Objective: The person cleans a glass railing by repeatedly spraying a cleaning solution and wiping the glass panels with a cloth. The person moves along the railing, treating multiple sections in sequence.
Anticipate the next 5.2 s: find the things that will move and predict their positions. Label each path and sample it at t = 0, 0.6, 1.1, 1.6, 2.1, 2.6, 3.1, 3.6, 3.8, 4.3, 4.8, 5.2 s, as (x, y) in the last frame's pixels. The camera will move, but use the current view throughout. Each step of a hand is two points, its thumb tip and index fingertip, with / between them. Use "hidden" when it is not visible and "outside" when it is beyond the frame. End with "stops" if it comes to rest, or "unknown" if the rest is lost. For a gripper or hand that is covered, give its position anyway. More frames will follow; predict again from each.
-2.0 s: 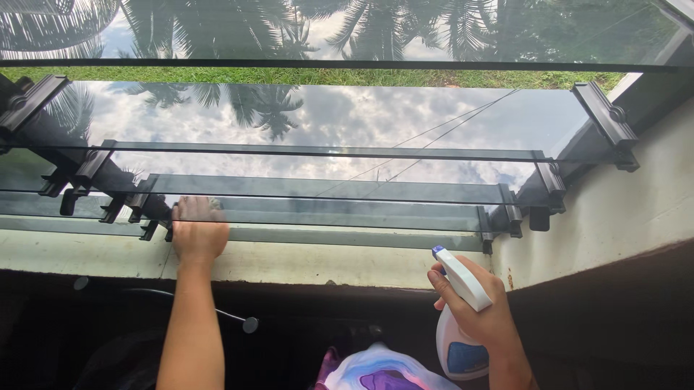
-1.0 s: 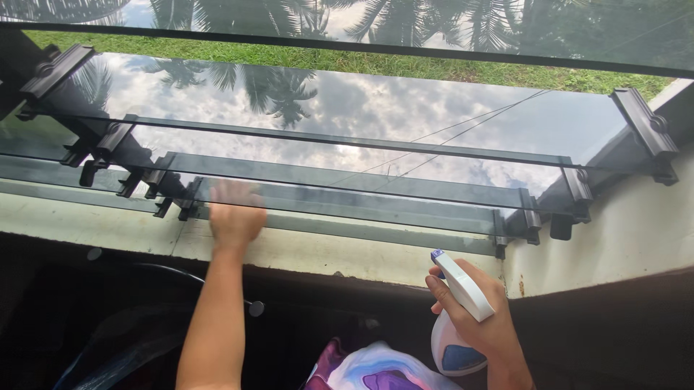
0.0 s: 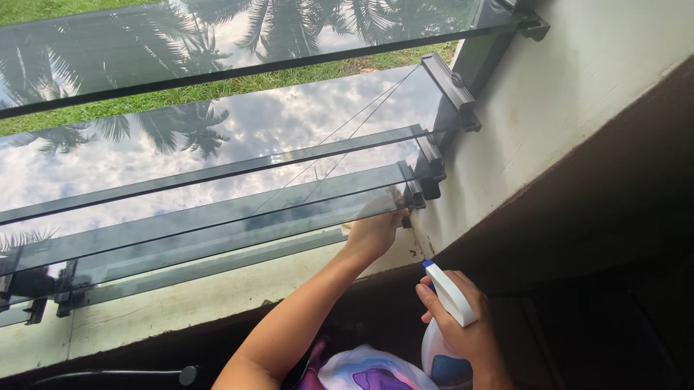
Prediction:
white spray bottle with blue nozzle: (446, 328) (450, 324) (452, 323) (415, 329) (439, 338) (413, 346) (421, 348) (420, 343) (410, 333) (394, 325) (381, 332) (403, 322)
beige cleaning cloth: (367, 217) (381, 216) hidden hidden hidden hidden (294, 290) (317, 287) (348, 282) (317, 271) (196, 290) (362, 259)
left hand: (400, 212)/(401, 207) (393, 199)/(394, 195) (415, 233)/(407, 203) (177, 257)/(134, 249) (390, 263)/(384, 234) (108, 307)/(88, 291) (276, 287)/(296, 267) (303, 272)/(318, 255) (327, 267)/(343, 252) (283, 260)/(297, 242) (160, 289)/(157, 275) (337, 235)/(351, 224)
right hand: (421, 287)/(424, 283) (421, 286)/(424, 280) (424, 285)/(427, 278) (382, 299)/(384, 289) (412, 302)/(413, 291) (383, 316)/(383, 307) (392, 315)/(392, 302) (387, 309)/(387, 299) (378, 299)/(378, 289) (357, 292)/(360, 286) (340, 300)/(343, 292) (367, 291)/(368, 275)

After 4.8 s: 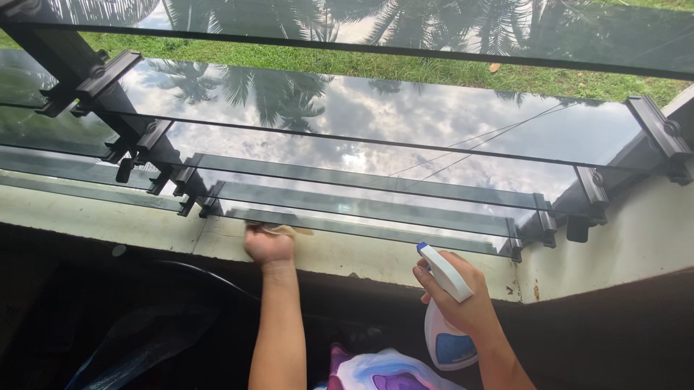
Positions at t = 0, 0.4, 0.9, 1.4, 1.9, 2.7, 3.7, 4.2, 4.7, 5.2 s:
white spray bottle with blue nozzle: (447, 311) (474, 308) (459, 309) (381, 310) (274, 275) (379, 283) (490, 309) (526, 315) (447, 304) (414, 311)
beige cleaning cloth: (280, 230) (432, 250) (331, 242) (222, 240) (130, 260) (182, 223) (185, 205) (447, 212) (142, 224) (224, 210)
left hand: (255, 219)/(256, 206) (415, 221)/(431, 215) (302, 218)/(309, 205) (186, 233)/(194, 215) (98, 263)/(94, 237) (221, 171)/(226, 180) (254, 182)/(246, 189) (513, 219)/(499, 222) (193, 192)/(191, 187) (189, 195)/(195, 175)
right hand: (416, 269)/(418, 265) (447, 268)/(449, 255) (426, 270)/(427, 264) (340, 281)/(345, 271) (213, 228)/(230, 224) (333, 236)/(343, 236) (465, 264)/(467, 260) (506, 272)/(507, 264) (419, 272)/(418, 257) (380, 279)/(382, 269)

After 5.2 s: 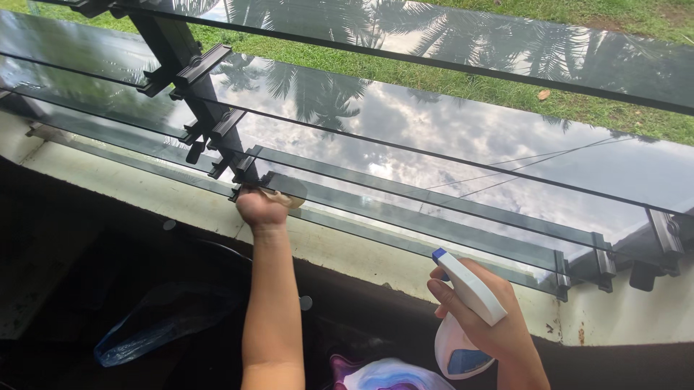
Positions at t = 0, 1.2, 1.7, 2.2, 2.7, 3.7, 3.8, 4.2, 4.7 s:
white spray bottle with blue nozzle: (464, 320) (505, 313) (550, 337) (509, 320) (547, 330) (448, 305) (449, 309) (488, 314) (385, 297)
beige cleaning cloth: (278, 197) (280, 196) (515, 253) (260, 189) (530, 255) (233, 163) (236, 214) (423, 238) (353, 208)
left hand: (249, 179)/(256, 162) (254, 179)/(265, 161) (482, 214)/(505, 208) (236, 181)/(250, 165) (491, 208)/(512, 205) (229, 177)/(235, 156) (278, 166)/(272, 154) (490, 249)/(487, 217) (365, 249)/(366, 219)
right hand: (433, 284)/(434, 274) (476, 277)/(477, 269) (523, 294)/(525, 286) (483, 285)/(484, 275) (519, 287)/(522, 281) (419, 277)/(422, 268) (418, 280)/(422, 270) (464, 282)/(465, 261) (353, 277)/(351, 258)

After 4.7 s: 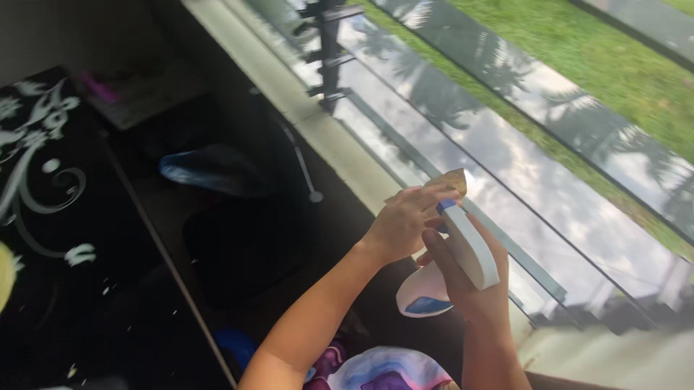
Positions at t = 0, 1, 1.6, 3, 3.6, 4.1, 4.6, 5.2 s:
white spray bottle with blue nozzle: (445, 269) outside outside (373, 193) (473, 309) outside (547, 356) (561, 374)
beige cleaning cloth: (447, 186) outside outside (356, 61) (490, 157) (639, 264) (451, 118) hidden
left hand: (435, 227)/(455, 201) outside outside (376, 99)/(364, 71) (466, 217)/(468, 147) outside (457, 197)/(462, 118) (579, 279)/(544, 225)
right hand: (426, 236)/(431, 221) outside outside (371, 165)/(383, 153) (481, 281)/(492, 271) outside (546, 324)/(551, 308) (565, 342)/(574, 329)

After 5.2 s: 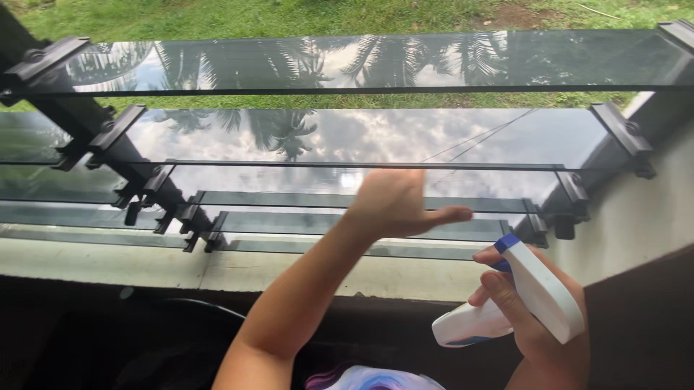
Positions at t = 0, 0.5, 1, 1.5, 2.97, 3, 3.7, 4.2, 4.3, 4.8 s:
white spray bottle with blue nozzle: (505, 305) (558, 305) (457, 290) (350, 305) (531, 309) (533, 309) (459, 292) (536, 324) (539, 323) (399, 320)
beige cleaning cloth: hidden hidden (223, 186) (142, 232) (507, 224) (512, 223) (229, 212) (459, 230) (508, 233) (202, 223)
left hand: (460, 220)/(412, 192) (535, 266)/(520, 179) (258, 210)/(219, 166) (138, 260)/(139, 221) (521, 248)/(496, 191) (522, 251)/(499, 192) (264, 202)/(217, 178) (537, 246)/(523, 190) (521, 272)/(499, 202) (236, 230)/(195, 199)
right hand: (488, 279)/(486, 260) (537, 276)/(536, 260) (435, 263)/(434, 249) (314, 267)/(324, 264) (514, 259)/(520, 261) (514, 260)/(519, 261) (432, 258)/(436, 258) (516, 287)/(516, 282) (516, 286)/(518, 280) (360, 291)/(366, 285)

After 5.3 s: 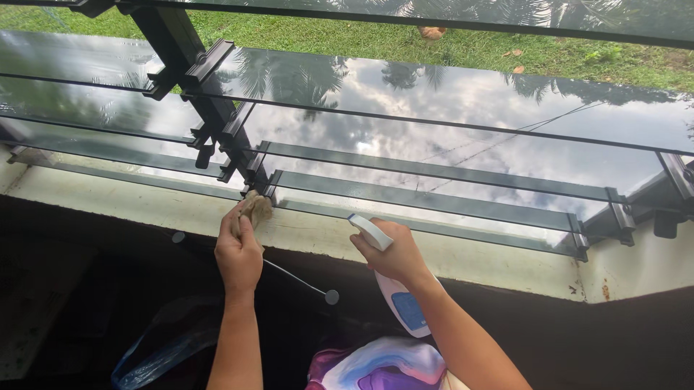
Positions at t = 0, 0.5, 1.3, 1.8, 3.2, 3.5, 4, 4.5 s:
white spray bottle with blue nozzle: (395, 277) (427, 294) (613, 319) (676, 327) (331, 266) (342, 250) (352, 241) (355, 234)
beige cleaning cloth: (252, 211) hidden hidden hidden (247, 199) (236, 200) (246, 200) (245, 204)
left hand: (247, 219)/(249, 204) (380, 206)/(343, 179) (382, 191)/(346, 171) (601, 260)/(597, 219) (233, 209)/(239, 191) (221, 205)/(227, 191) (232, 207)/(235, 192) (230, 210)/(233, 196)
right hand: (352, 238)/(362, 246) (388, 250)/(396, 253) (577, 283)/(571, 276) (632, 291)/(625, 286) (284, 243)/(296, 244) (293, 234)/(305, 233) (316, 224)/(320, 223) (314, 222)/(319, 222)

